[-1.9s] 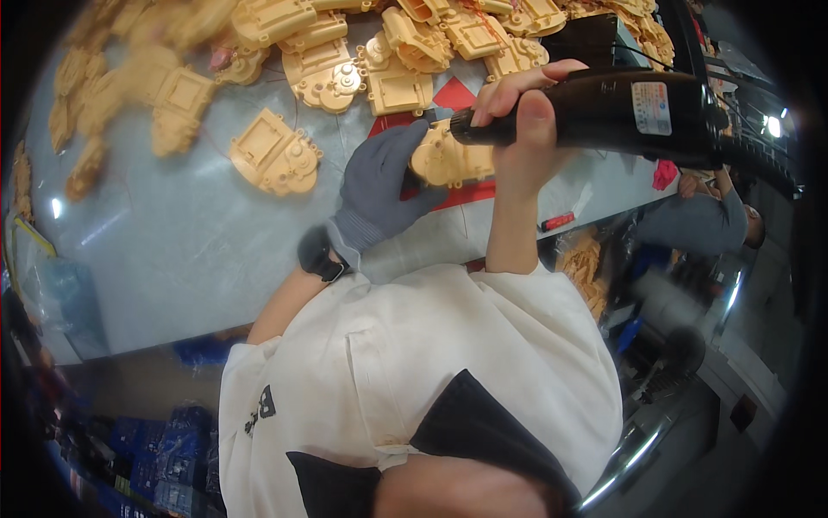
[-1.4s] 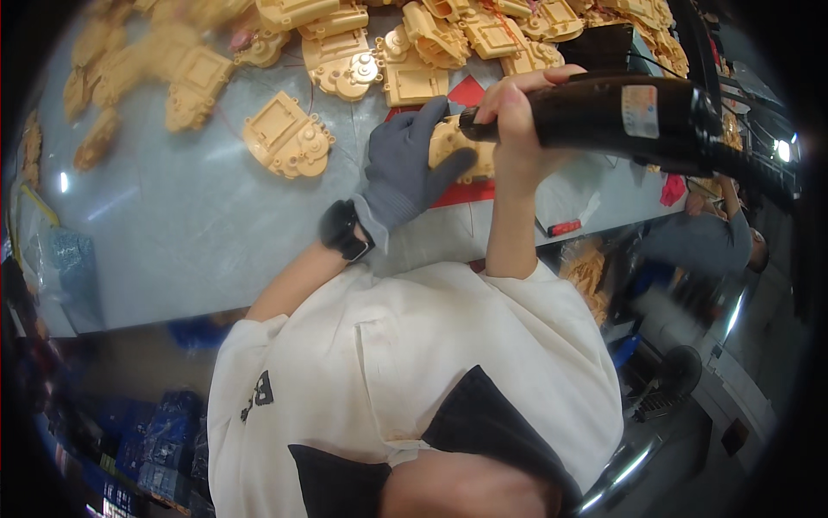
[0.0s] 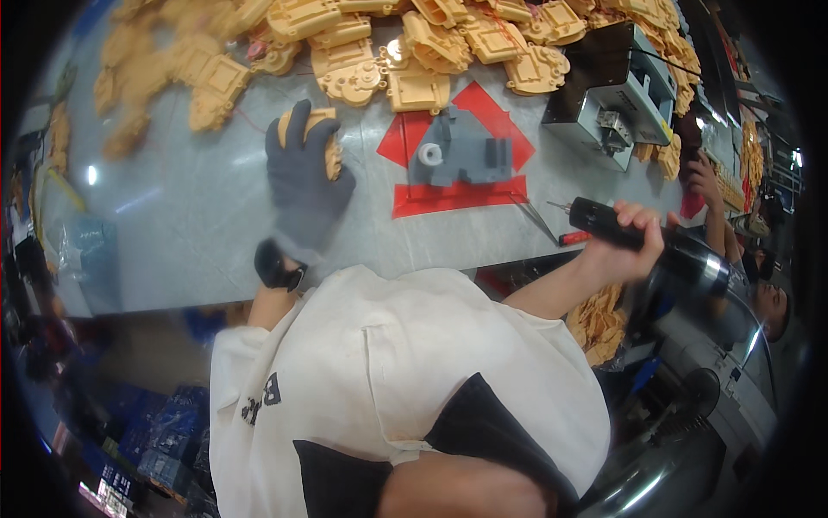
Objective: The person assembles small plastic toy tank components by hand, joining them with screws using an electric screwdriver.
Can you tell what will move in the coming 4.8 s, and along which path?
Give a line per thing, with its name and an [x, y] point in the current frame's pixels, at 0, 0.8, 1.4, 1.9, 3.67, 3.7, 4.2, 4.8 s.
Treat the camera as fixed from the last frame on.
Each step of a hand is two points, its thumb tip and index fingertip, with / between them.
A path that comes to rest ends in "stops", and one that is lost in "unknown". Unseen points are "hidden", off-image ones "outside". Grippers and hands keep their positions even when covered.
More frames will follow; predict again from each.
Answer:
black electric screwdriver: [647, 240] [640, 252] [642, 243] [693, 166] [616, 199] [617, 196] [615, 202] [701, 187]
tan plastic toy tank housing: [310, 140] [467, 165] [479, 150] [481, 147] [472, 151] stops
left hand: [340, 164]/[331, 118] [427, 191]/[490, 160] [456, 185]/[504, 138] [479, 189]/[503, 126] [453, 190]/[454, 125] [453, 190]/[454, 125] [453, 188]/[454, 128] [446, 189]/[449, 129]
right hand: [654, 225]/[670, 210] [648, 238]/[661, 225] [645, 223]/[660, 210] [678, 130]/[705, 137] [558, 163]/[604, 137] [555, 160]/[600, 134] [550, 170]/[598, 141] [693, 151]/[712, 154]

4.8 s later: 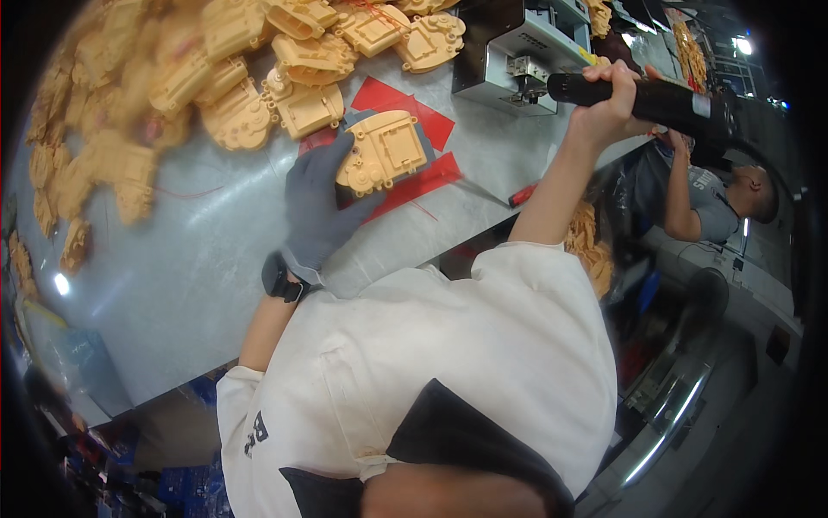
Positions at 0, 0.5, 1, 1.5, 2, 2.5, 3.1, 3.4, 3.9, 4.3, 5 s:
black electric screwdriver: [640, 101] [560, 221] [484, 192] [488, 195] [640, 99] [575, 153] [483, 60] [460, 43] [476, 77] [618, 166] [573, 139]
tan plastic toy tank housing: [382, 152] [382, 148] [378, 148] [379, 148] [382, 152] [375, 149] [380, 153] [379, 153] [379, 153] [309, 198] hidden
left hand: [371, 194]/[350, 136] [374, 193]/[351, 132] [376, 193]/[352, 131] [372, 194]/[351, 132] [377, 191]/[350, 136] [375, 189]/[339, 128] [378, 193]/[347, 128] [377, 191]/[345, 128] [381, 163]/[342, 115] [286, 232]/[250, 201] [132, 229]/[89, 225]
right hand: [619, 66]/[642, 63] [494, 204]/[562, 124] [387, 192]/[428, 128] [378, 183]/[416, 135] [614, 64]/[643, 63] [514, 139]/[573, 59] [380, 73]/[424, 9] [360, 71]/[397, 15] [367, 85]/[414, 36] [643, 152]/[636, 131] [577, 128]/[592, 97]

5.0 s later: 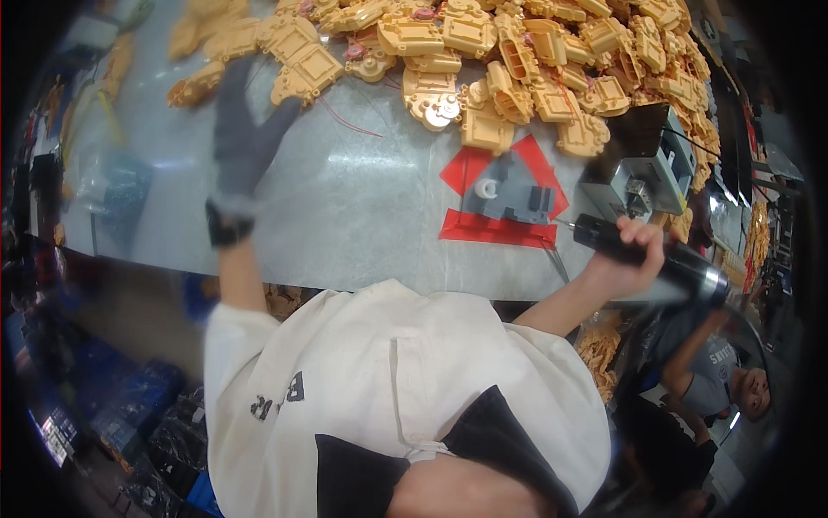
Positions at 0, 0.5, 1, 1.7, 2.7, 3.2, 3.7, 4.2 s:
black electric screwdriver: [649, 256] [645, 321] [645, 309] [696, 232] [634, 252] [633, 254] [635, 261] [640, 253]
tan plastic toy tank housing: [305, 75] [424, 207] [522, 195] stops
left hand: [288, 107]/[251, 72] [407, 216]/[413, 163] [501, 223]/[534, 171] [497, 217]/[495, 158] [503, 235]/[503, 215] [504, 234]/[505, 219] [508, 240]/[521, 217] [498, 227]/[510, 172]
right hand: [656, 249]/[674, 232] [655, 308]/[667, 300] [652, 290]/[668, 284] [681, 200]/[699, 205] [621, 243]/[660, 201] [620, 242]/[659, 202] [614, 245]/[651, 209] [613, 225]/[650, 210]

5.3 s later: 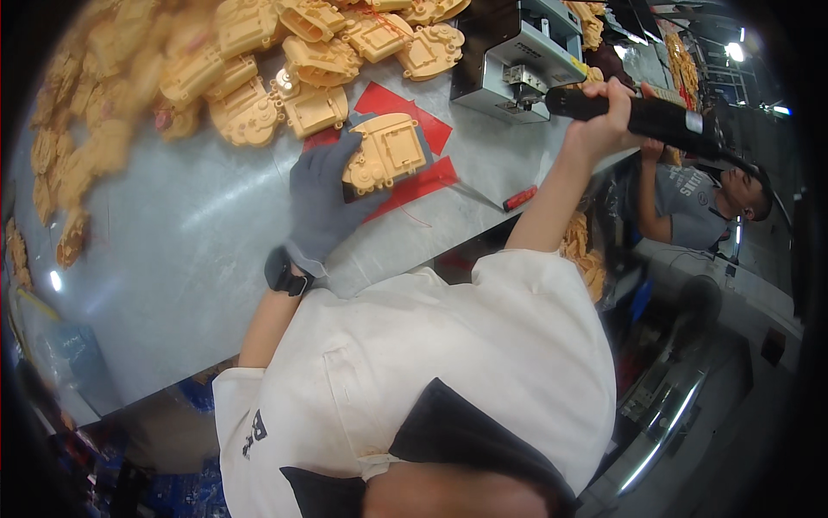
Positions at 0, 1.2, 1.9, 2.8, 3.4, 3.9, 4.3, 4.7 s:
black electric screwdriver: [634, 117] [476, 184] [640, 151] [496, 75] [464, 62] [543, 104] [556, 133] [541, 139]
tan plastic toy tank housing: [384, 152] [381, 151] [385, 155] [382, 154] [381, 156] [387, 158] [214, 412] hidden
tan plastic toy tank housing with pink gear: hidden hidden [215, 199] [215, 199] [215, 199] [215, 199] [215, 199] [212, 176]
left hand: [377, 193]/[361, 136] [378, 192]/[358, 135] [380, 196]/[358, 139] [381, 194]/[348, 129] [383, 194]/[353, 127] [367, 179]/[328, 135] [207, 411]/[193, 407] [258, 191]/[215, 157]
right hand: [610, 84]/[640, 82] [380, 179]/[413, 129] [614, 114]/[647, 105] [399, 81]/[451, 18] [372, 82]/[409, 32] [557, 84]/[558, 51] [566, 112]/[565, 94] [553, 123]/[553, 99]

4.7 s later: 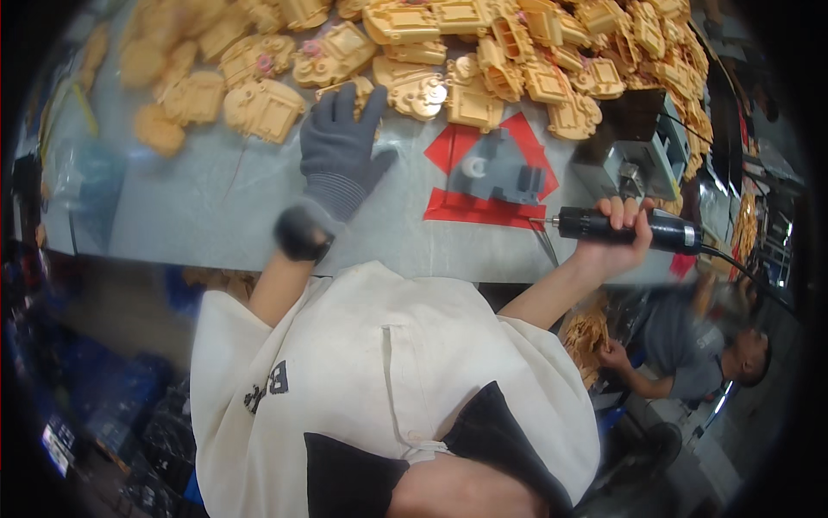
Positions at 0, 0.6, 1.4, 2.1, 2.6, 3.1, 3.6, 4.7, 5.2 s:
black electric screwdriver: [629, 228] [630, 265] [628, 261] [627, 259] [632, 264] [698, 254] [686, 243] [638, 239] [632, 237]
tan plastic toy tank housing with pink gear: [349, 101] [502, 153] [516, 165] [508, 172] [508, 169] [518, 169] [507, 174] stops
left hand: [383, 139]/[367, 86] [490, 148]/[501, 122] [504, 149]/[505, 127] [499, 145]/[505, 130] [491, 138]/[496, 100] [533, 191]/[550, 139] [494, 203]/[495, 144] [483, 203]/[501, 148] [484, 204]/[504, 148]
right hand: [644, 219]/[651, 202] [638, 252]/[649, 241] [635, 247]/[645, 237] [633, 246]/[643, 236] [637, 247]/[649, 237] [693, 224]/[711, 234] [663, 207]/[682, 206] [601, 202]/[641, 187] [567, 189]/[614, 185]

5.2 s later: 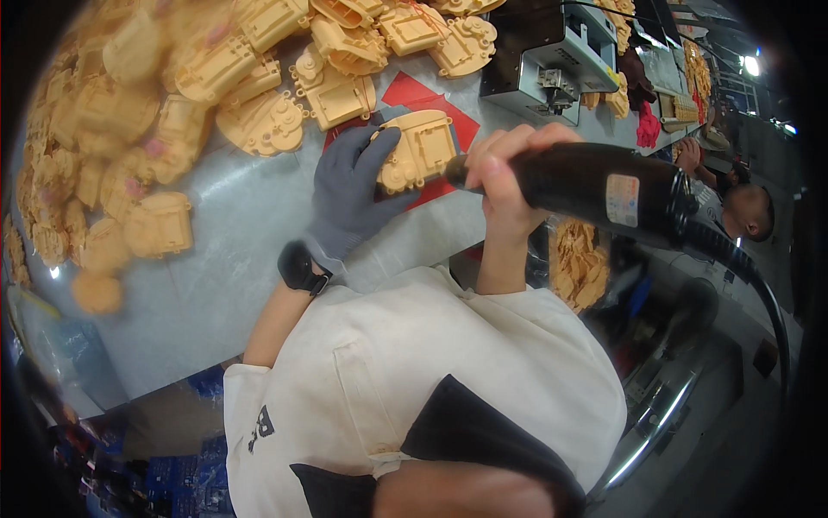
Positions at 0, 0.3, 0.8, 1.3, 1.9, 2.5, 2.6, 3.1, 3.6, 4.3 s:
black electric screwdriver: [576, 184] [582, 198] [640, 116] [532, 244] [528, 212] [647, 112] [646, 117] [581, 154] [545, 114] [550, 141]
left hand: [406, 192]/[395, 131] [400, 186]/[380, 130] [403, 192]/[387, 136] [404, 194]/[393, 133] [410, 194]/[396, 131] [408, 188]/[388, 131] [406, 189]/[383, 131] [409, 187]/[380, 120] [409, 190]/[379, 119] [402, 183]/[374, 124]
right hand: [478, 157]/[532, 130] [519, 173]/[576, 136] [605, 91]/[630, 87] [439, 210]/[502, 167] [431, 185]/[491, 145] [622, 79]/[651, 79] [620, 84]/[646, 84] [490, 122]/[549, 65] [458, 99]/[509, 47] [493, 120]/[543, 61]

